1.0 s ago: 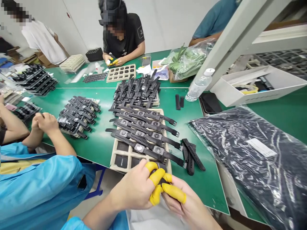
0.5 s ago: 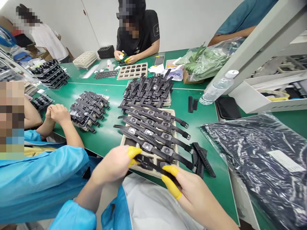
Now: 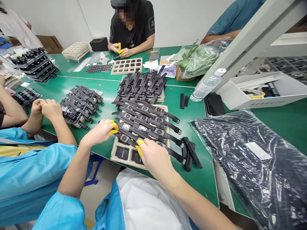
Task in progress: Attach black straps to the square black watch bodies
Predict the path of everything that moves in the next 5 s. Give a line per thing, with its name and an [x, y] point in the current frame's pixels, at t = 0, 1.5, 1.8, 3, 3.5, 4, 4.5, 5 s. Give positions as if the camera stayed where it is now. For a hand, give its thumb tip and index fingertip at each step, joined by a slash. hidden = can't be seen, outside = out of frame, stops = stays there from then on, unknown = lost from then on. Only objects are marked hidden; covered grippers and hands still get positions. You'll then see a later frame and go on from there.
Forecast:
square black watch body: hidden [161, 159] [164, 166] [163, 164] [154, 160] [165, 167] [169, 168] [166, 172]
pair of black watch straps: [193, 152] [173, 182] [167, 181] [168, 177] [161, 175] [168, 179] [173, 180] [173, 179]
left hand: [114, 129]/[115, 132] [155, 163]/[162, 158] [154, 166]/[172, 161] [158, 171]/[170, 163] [149, 162]/[146, 154] [153, 167]/[172, 160] [159, 174]/[176, 164] [156, 175]/[170, 167]
right hand: [142, 148]/[140, 149] [174, 172]/[167, 177] [167, 172]/[160, 178] [168, 168]/[164, 175] [165, 174]/[159, 184] [167, 175]/[162, 180] [171, 172]/[166, 177] [165, 173]/[162, 177]

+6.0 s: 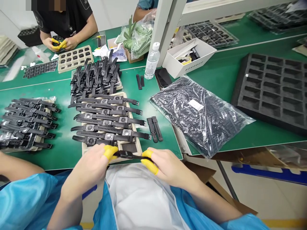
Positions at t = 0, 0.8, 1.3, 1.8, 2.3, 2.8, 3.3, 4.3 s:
square black watch body: [125, 154] [130, 148] stops
square black watch body: [110, 152] [112, 152] [112, 152] [126, 150] [128, 156] [129, 157] [129, 158] [125, 156]
pair of black watch straps: [138, 157] [145, 151] stops
pair of black watch straps: [157, 129] [157, 127] [150, 141] [138, 166] [136, 165] [136, 165] [136, 165] [132, 163]
left hand: [107, 155]/[117, 151] [111, 157]/[112, 156] [108, 157]/[108, 161] [123, 155]/[129, 143] [125, 160]/[134, 149] [127, 164]/[133, 148] [126, 165]/[133, 150] [123, 160]/[126, 147]
right hand: [142, 161]/[142, 162] [157, 126]/[159, 124] unknown

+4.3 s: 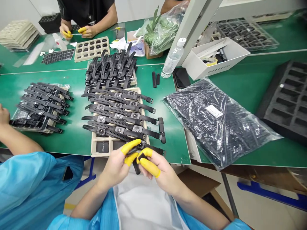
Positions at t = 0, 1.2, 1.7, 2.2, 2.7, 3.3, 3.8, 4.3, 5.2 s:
square black watch body: [134, 151] [136, 160] [119, 146] stops
square black watch body: [102, 147] [102, 147] [103, 147] [104, 148] [103, 148] [137, 149] [137, 153] [136, 154] [132, 152]
pair of black watch straps: [141, 158] [143, 163] [133, 151] [135, 151] stops
pair of black watch straps: [162, 130] [162, 130] [162, 130] [162, 129] [169, 132] [145, 165] [146, 162] [143, 160] [137, 162]
left hand: [132, 154]/[138, 142] [134, 166]/[143, 150] [98, 148]/[107, 145] [97, 153]/[99, 151] [100, 150]/[98, 153] [129, 154]/[139, 143] [133, 157]/[143, 144] [133, 161]/[143, 146] [126, 157]/[133, 144]
right hand: [141, 159]/[140, 164] [140, 162]/[138, 166] [142, 155]/[143, 158] [163, 126]/[165, 125] [166, 123]/[169, 123] [142, 160]/[137, 163] [142, 159]/[139, 163] [140, 156]/[137, 161] [136, 161]/[136, 165]

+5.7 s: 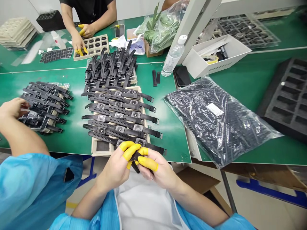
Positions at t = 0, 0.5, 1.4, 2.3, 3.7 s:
square black watch body: [135, 155] [134, 159] [103, 146] [102, 146] hidden
pair of black watch straps: [138, 162] [139, 163] [115, 149] [116, 151] hidden
beige tray of watches: [119, 121] [119, 121] [119, 121] [117, 121] [87, 96]
left hand: [129, 159]/[140, 145] [133, 167]/[142, 150] [85, 143]/[85, 140] [89, 156]/[90, 148] [46, 111]/[44, 95]
right hand: [138, 157]/[137, 162] [137, 160]/[136, 166] [124, 151]/[124, 155] [189, 116]/[192, 111] [188, 116]/[190, 112]

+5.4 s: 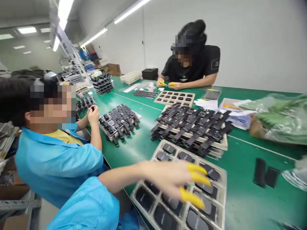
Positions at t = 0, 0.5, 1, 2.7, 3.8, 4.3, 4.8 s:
left hand: [205, 209]/[230, 206] [82, 103]/[88, 102] unknown

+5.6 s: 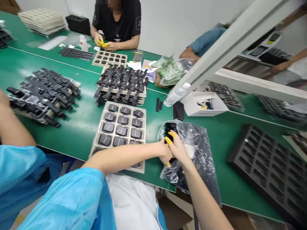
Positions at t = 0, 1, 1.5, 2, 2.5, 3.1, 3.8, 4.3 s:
square black watch body: [138, 114] [138, 114] [138, 114] [138, 114] [141, 110] [148, 110] [155, 141] [159, 140]
pair of black watch straps: hidden hidden hidden hidden hidden [170, 138] [160, 151] [164, 148]
left hand: [168, 165]/[173, 162] [171, 152]/[174, 140] [177, 142]/[176, 131] [176, 119]/[173, 115] [140, 113]/[138, 113] [148, 112]/[147, 111] [151, 140]/[164, 140] [155, 141]/[167, 138]
right hand: [166, 138]/[166, 131] [168, 152]/[164, 139] [171, 145]/[172, 133] unknown

